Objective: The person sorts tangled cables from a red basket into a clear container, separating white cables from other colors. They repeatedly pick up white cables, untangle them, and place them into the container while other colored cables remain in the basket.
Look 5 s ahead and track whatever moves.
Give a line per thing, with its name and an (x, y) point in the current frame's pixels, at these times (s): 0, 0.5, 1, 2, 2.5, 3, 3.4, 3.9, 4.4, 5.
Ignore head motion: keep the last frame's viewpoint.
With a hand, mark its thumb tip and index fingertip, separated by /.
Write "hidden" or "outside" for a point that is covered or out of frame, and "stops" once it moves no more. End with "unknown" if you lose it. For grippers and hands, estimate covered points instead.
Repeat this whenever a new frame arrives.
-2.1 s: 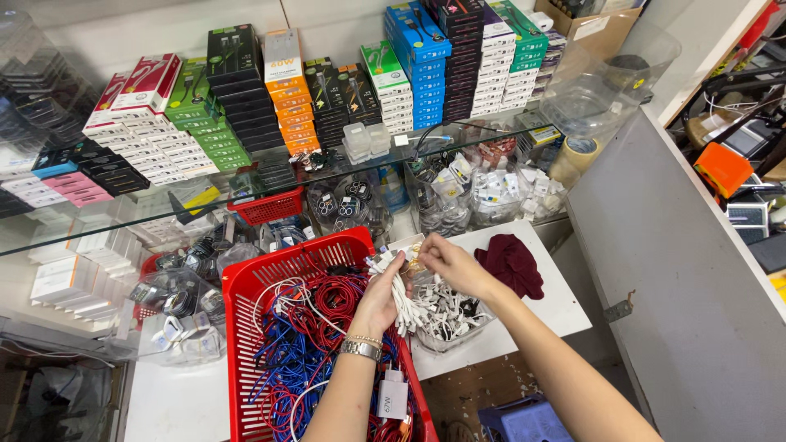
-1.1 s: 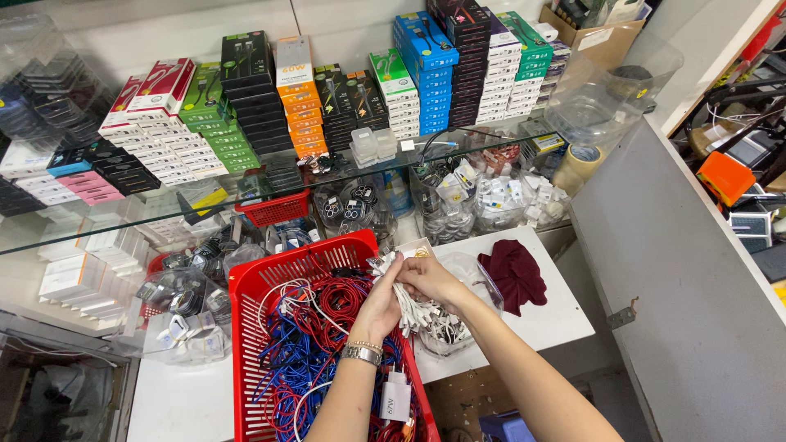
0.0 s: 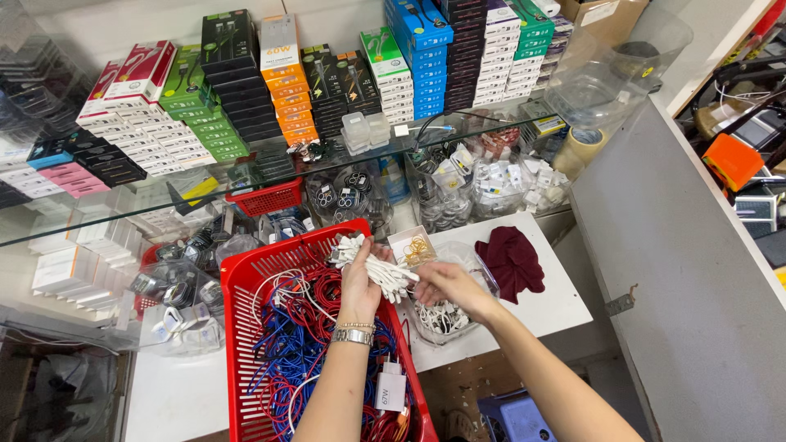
large bundle of short white cables: (375, 268) (363, 294) (412, 285) (401, 267) (403, 265) (396, 280) (384, 271) (381, 290) (385, 286) (387, 277)
left hand: (365, 240)/(374, 240) (358, 266)/(367, 269) (386, 241)/(421, 257) (417, 278)/(428, 266) (423, 266)/(424, 276) (398, 254)/(405, 266) (398, 263)/(406, 270) (382, 261)/(389, 270) (376, 257)/(390, 261) (393, 258)/(405, 267)
right hand: (426, 267)/(418, 279) (424, 301)/(427, 293) (420, 265)/(401, 259) (410, 276)/(415, 268) (411, 242)/(416, 236) (405, 231)/(406, 226) (386, 263)/(397, 262) (426, 279)/(422, 273) (420, 246)/(421, 247) (399, 282)/(403, 282)

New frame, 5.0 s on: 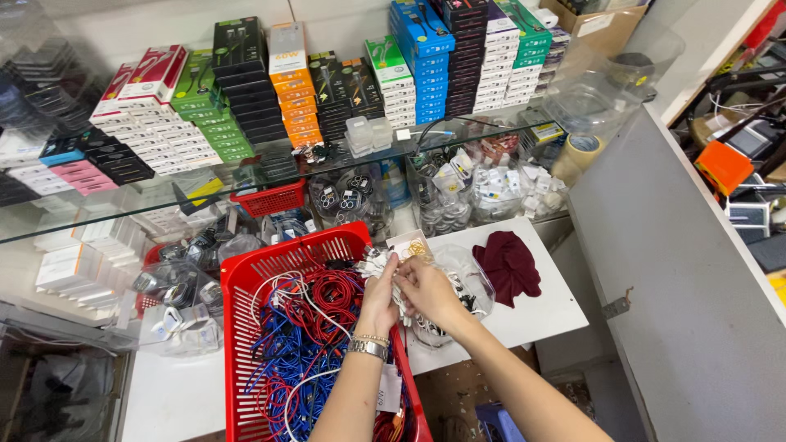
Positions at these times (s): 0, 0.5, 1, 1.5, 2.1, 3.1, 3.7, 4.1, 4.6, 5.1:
large bundle of short white cables: (386, 275) (388, 278) (383, 271) (380, 277) (373, 271) (395, 287) (389, 276) (386, 271) (387, 257) (378, 262)
left hand: (392, 257)/(404, 265) (380, 245)/(389, 253) (379, 250)/(388, 245) (376, 250)/(383, 250) (392, 275)/(396, 283) (416, 269)/(417, 278) (392, 250)/(397, 262) (384, 246)/(390, 255) (392, 231)/(389, 240) (381, 238)/(380, 244)
right hand: (398, 279)/(402, 279) (422, 267)/(413, 260) (411, 270)/(409, 267) (411, 274)/(400, 278) (382, 276)/(385, 255) (400, 256)/(404, 254) (415, 243)/(407, 246) (427, 248)/(420, 251) (404, 224)/(400, 226) (400, 239)/(398, 238)

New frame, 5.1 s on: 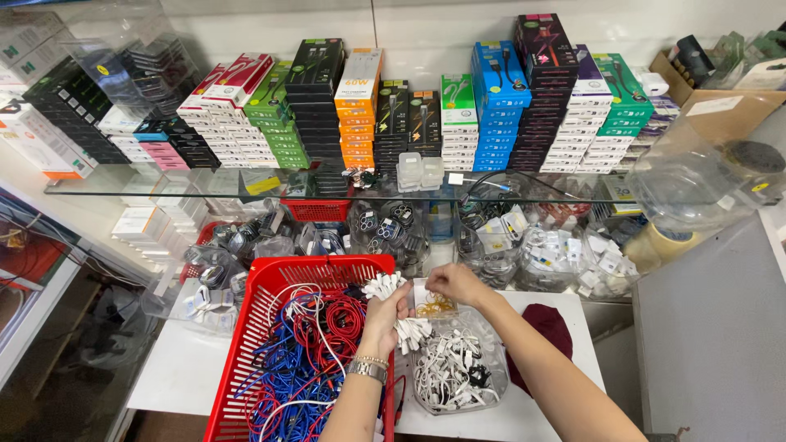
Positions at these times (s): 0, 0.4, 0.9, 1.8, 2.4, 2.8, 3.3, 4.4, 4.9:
large bundle of short white cables: (398, 309) (403, 311) (425, 318) (440, 342) (431, 297) (427, 307) (405, 327) (434, 335) (430, 346)
yellow rubber band: (429, 290) (425, 286) (459, 305) hidden hidden hidden (442, 339) hidden hidden
left hand: (409, 285)/(406, 290) (416, 291)/(418, 293) (444, 304)/(441, 318) (447, 375)/(431, 380) (432, 317)/(423, 316) (431, 330)/(428, 326) (423, 320)/(412, 320) (429, 352)/(429, 355) (426, 357)/(431, 361)
right hand: (432, 288)/(431, 287) (431, 288)/(427, 289) (473, 308)/(469, 286) (429, 355)/(434, 323) (441, 331)/(448, 321) (440, 333)/(445, 324) (456, 360)/(464, 365) (427, 354)/(432, 310) (428, 361)/(424, 340)

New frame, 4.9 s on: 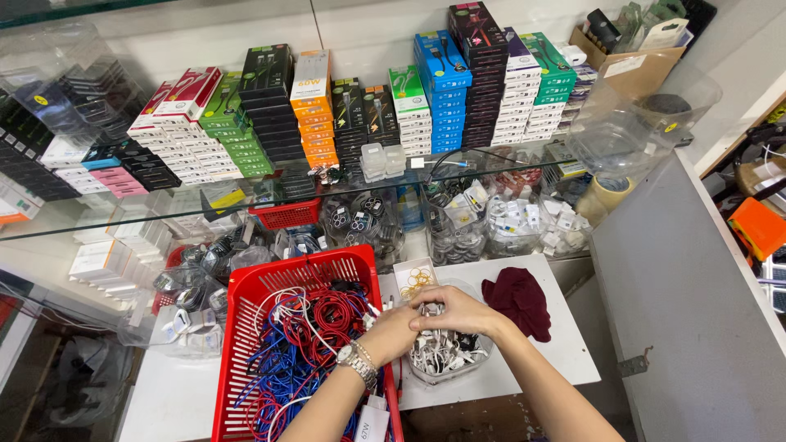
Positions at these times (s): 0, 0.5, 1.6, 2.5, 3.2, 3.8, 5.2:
large bundle of short white cables: (415, 316) (403, 299) (414, 308) (481, 262) (453, 280) stops
left hand: (414, 328)/(419, 331) (417, 300)/(418, 299) (407, 293)/(401, 290) (455, 258)/(460, 252) (417, 292)/(426, 285) (432, 293)/(433, 276) (404, 302)/(414, 319)
right hand: (415, 326)/(408, 310) (418, 290)/(415, 269) (432, 278)/(426, 276) (488, 268)/(481, 259) (466, 287)/(465, 276) (486, 278)/(487, 271) (419, 318)/(414, 303)

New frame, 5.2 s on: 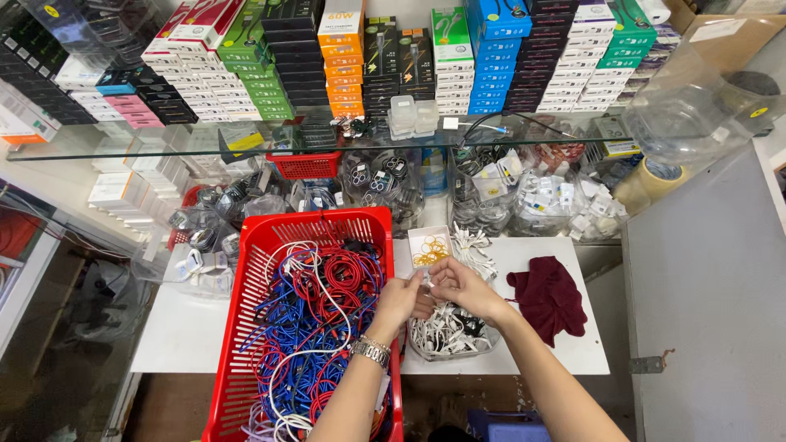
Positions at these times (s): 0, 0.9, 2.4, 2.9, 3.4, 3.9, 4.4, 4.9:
small bunch of short white cables: (426, 282) (397, 271) (391, 287) (395, 282) (392, 285) (373, 303) (380, 307) (385, 308)
left hand: (420, 274)/(428, 292) (374, 247)/(383, 241) (380, 267)/(390, 267) (376, 260)/(390, 260) (366, 256)/(380, 264) (352, 266)/(366, 268) (368, 272)/(380, 271) (382, 272)/(395, 275)
right hand: (434, 293)/(431, 276) (439, 293)/(433, 287) (401, 302)/(408, 305) (413, 301)/(410, 313) (414, 298)/(410, 309) (427, 312)/(426, 311) (455, 327)/(451, 315) (448, 302)/(443, 289)

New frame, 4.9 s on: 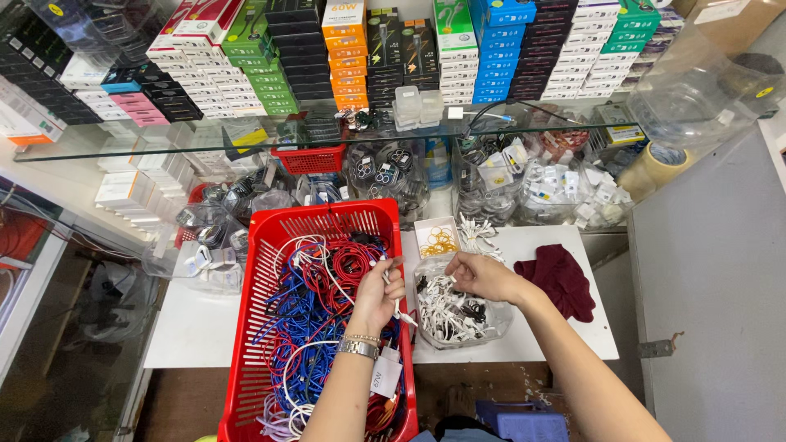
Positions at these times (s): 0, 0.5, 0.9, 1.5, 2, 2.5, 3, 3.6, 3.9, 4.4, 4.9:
small bunch of short white cables: (393, 295) (402, 277) (387, 262) (403, 285) (386, 272) (397, 291) (416, 300) (425, 293) (426, 294) (423, 301) (417, 305)
left hand: (389, 260)/(402, 262) (406, 252)/(416, 257) (393, 246)/(406, 251) (394, 247)/(416, 258) (366, 232)/(381, 247) (391, 246)/(404, 262) (433, 266)/(431, 283) (427, 260)/(437, 268) (441, 278)/(447, 284) (441, 280)/(441, 292) (437, 289)/(447, 302)
right hand: (455, 287)/(450, 275) (425, 284)/(422, 269) (428, 279)/(418, 273) (399, 263)/(401, 277) (438, 291)/(437, 294) (461, 284)/(470, 276) (454, 275)/(462, 269) (456, 291)/(457, 301) (454, 269)/(449, 273) (457, 263)/(449, 257) (444, 266)/(433, 255)

